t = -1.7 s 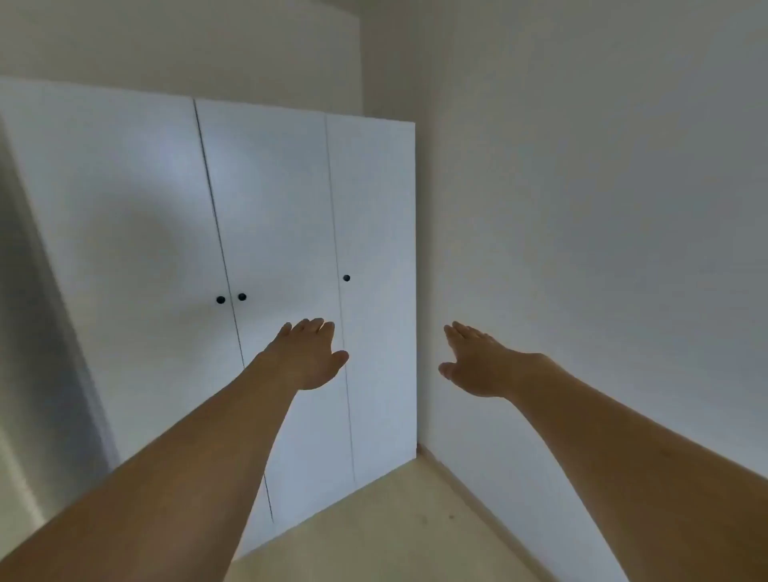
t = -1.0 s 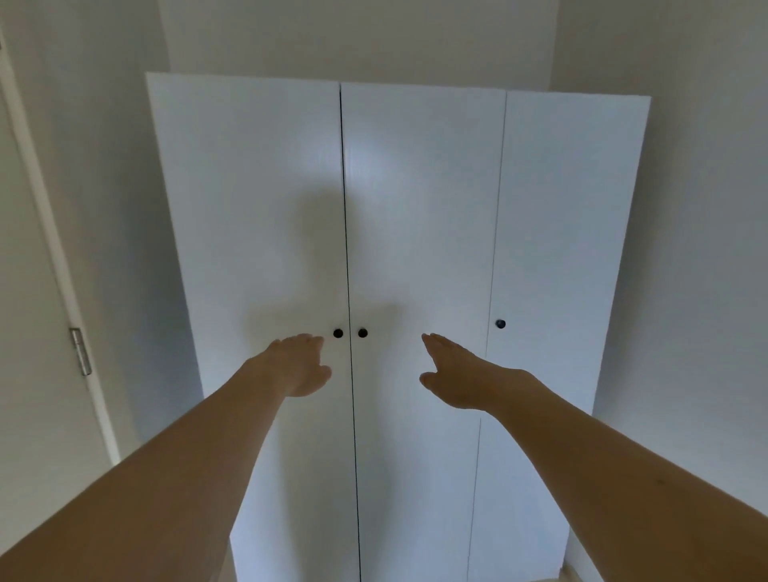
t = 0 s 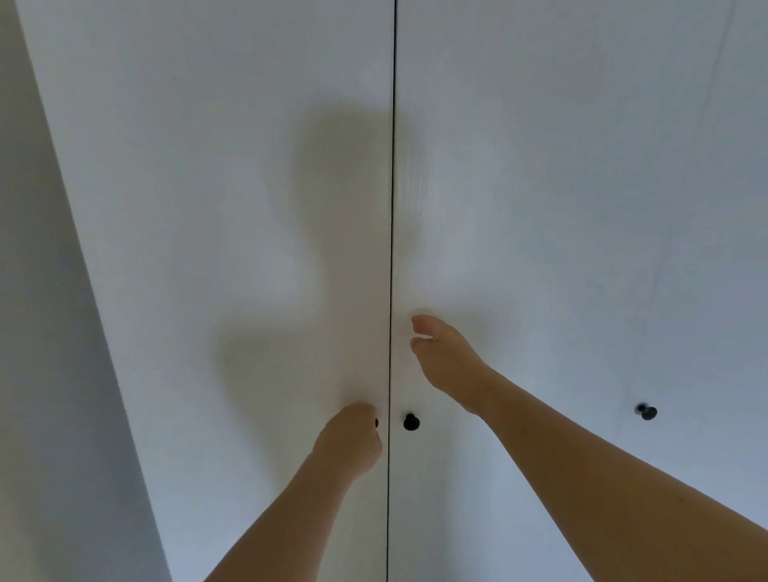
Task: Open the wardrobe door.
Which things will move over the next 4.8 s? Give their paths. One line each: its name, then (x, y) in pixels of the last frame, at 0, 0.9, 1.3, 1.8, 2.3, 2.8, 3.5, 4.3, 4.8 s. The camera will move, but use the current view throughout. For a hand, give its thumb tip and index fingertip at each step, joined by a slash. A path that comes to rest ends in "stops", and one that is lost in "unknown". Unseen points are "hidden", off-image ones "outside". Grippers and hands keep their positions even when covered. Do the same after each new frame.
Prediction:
white wardrobe door with black knob: (246, 384) (192, 473) (70, 534) (29, 542) (7, 486) (7, 486) (7, 486) (7, 486) hidden
white wardrobe door with black knob: (522, 372) (522, 372) (522, 372) (522, 372) (522, 372) (522, 372) (540, 416) (693, 505) (720, 452)
left hand: (365, 424)/(373, 424) outside outside outside outside/(142, 549) (395, 436)/(383, 399) (409, 430)/(404, 449) outside outside
right hand: (417, 338)/(411, 314) (195, 505)/(198, 527) outside outside (303, 399)/(312, 288) (418, 328)/(454, 259) (400, 327)/(461, 250) outside outside

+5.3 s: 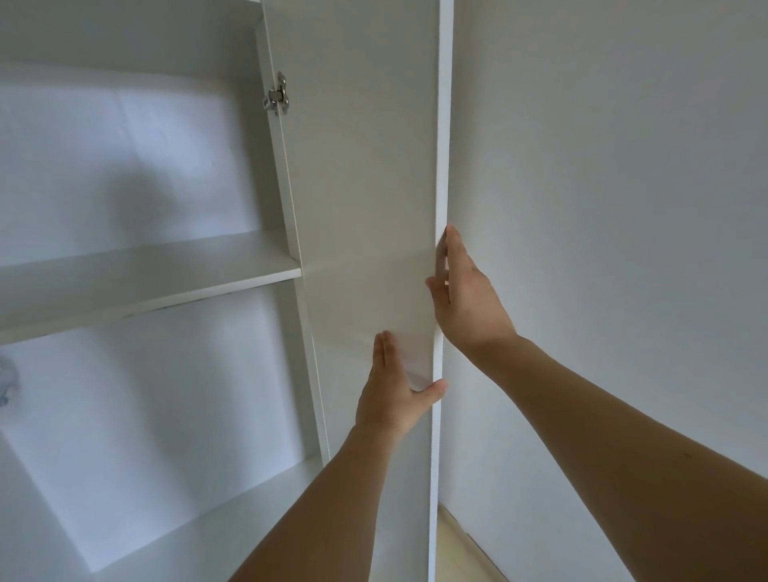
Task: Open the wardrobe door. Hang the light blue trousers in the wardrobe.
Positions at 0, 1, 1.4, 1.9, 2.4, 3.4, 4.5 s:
white wardrobe door with black knob: (372, 324) outside stops
left hand: (446, 376)/(384, 326) (623, 521)/(613, 459) outside unknown
right hand: (435, 275)/(447, 224) outside unknown

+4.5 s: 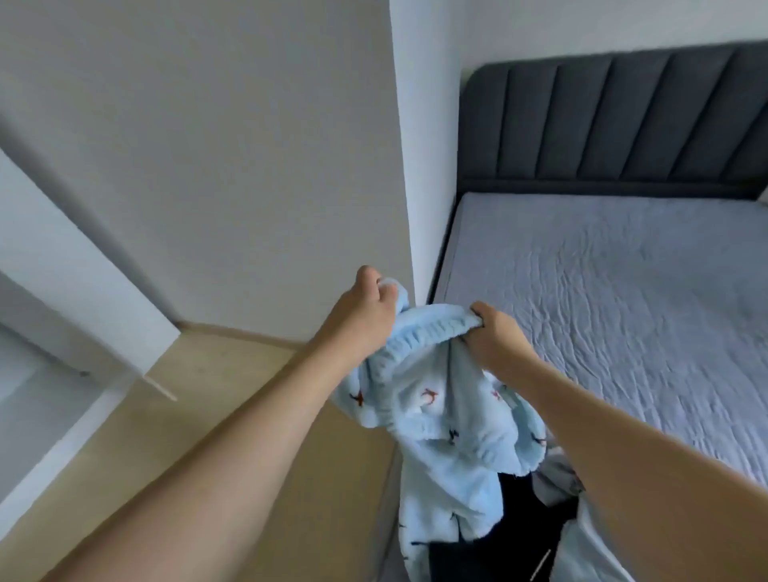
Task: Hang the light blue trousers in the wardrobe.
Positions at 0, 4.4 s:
light blue patterned trousers: (444, 414) outside
left hand: (394, 280)/(378, 292) outside
right hand: (468, 329)/(472, 333) outside

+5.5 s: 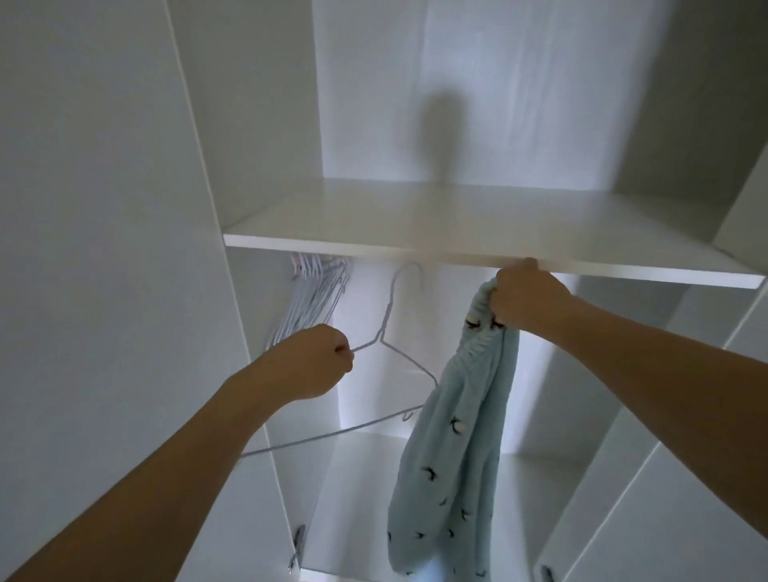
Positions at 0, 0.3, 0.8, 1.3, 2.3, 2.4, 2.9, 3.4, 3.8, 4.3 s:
light blue patterned trousers: (456, 462) (489, 452) (551, 426) (585, 384) (629, 367) (645, 373) (604, 379) (579, 355) (579, 355) (557, 383)
white wire clothes hanger: (366, 378) (401, 287) (516, 193) (499, 177) (591, 78) (590, 86) (650, 157) (592, 161) (636, 154) (590, 179)
left hand: (345, 346)/(347, 367) (379, 235)/(370, 272) (483, 116)/(470, 175) (489, 101)/(487, 162) (693, 277)/(705, 177) (678, 300)/(671, 215) (409, 269)/(406, 248) (453, 135)/(406, 150) (443, 164)/(488, 136) (422, 173)/(427, 193)
right hand: (503, 290)/(503, 297) (548, 272)/(545, 273) (630, 205)/(619, 214) (621, 146)/(630, 173) (734, 19)/(695, 78) (739, 19)/(701, 78) outside (699, 109)/(695, 161) (733, 111)/(710, 159) (757, 179)/(723, 208)

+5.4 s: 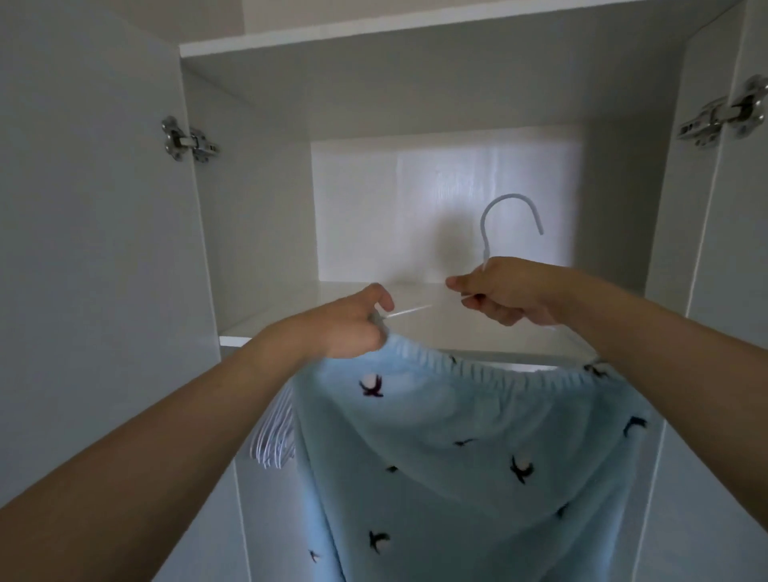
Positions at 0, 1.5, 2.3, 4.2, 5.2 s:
light blue patterned trousers: (468, 492) (417, 557) (417, 576) (537, 494) (567, 517)
white wire clothes hanger: (474, 318) (399, 386) (330, 393) (548, 406) (580, 411)
left hand: (379, 335)/(396, 315) (366, 361)/(331, 396) (408, 388)/(417, 421) (545, 398)/(551, 408) (584, 411)/(588, 411)
right hand: (443, 282)/(472, 304) (455, 338)/(463, 340) (433, 309)/(448, 339) (576, 443)/(580, 436) (567, 515)/(570, 542)

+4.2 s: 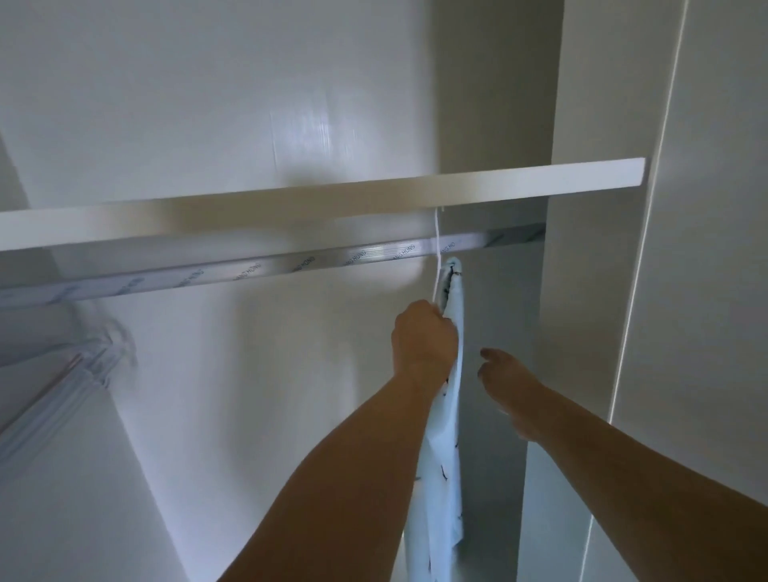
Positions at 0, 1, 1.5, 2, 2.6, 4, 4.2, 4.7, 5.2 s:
light blue patterned trousers: (438, 456) (476, 466) (479, 461) (485, 458) (472, 491) stops
white wire clothes hanger: (438, 294) (491, 307) (497, 319) (503, 331) (655, 377) (655, 377) (655, 377) hidden hidden
left hand: (430, 312)/(441, 325) (483, 321)/(486, 321) unknown
right hand: (482, 370)/(483, 358) (481, 476)/(490, 511) (497, 469)/(516, 472) (508, 501)/(507, 502) (572, 530)/(567, 502) unknown

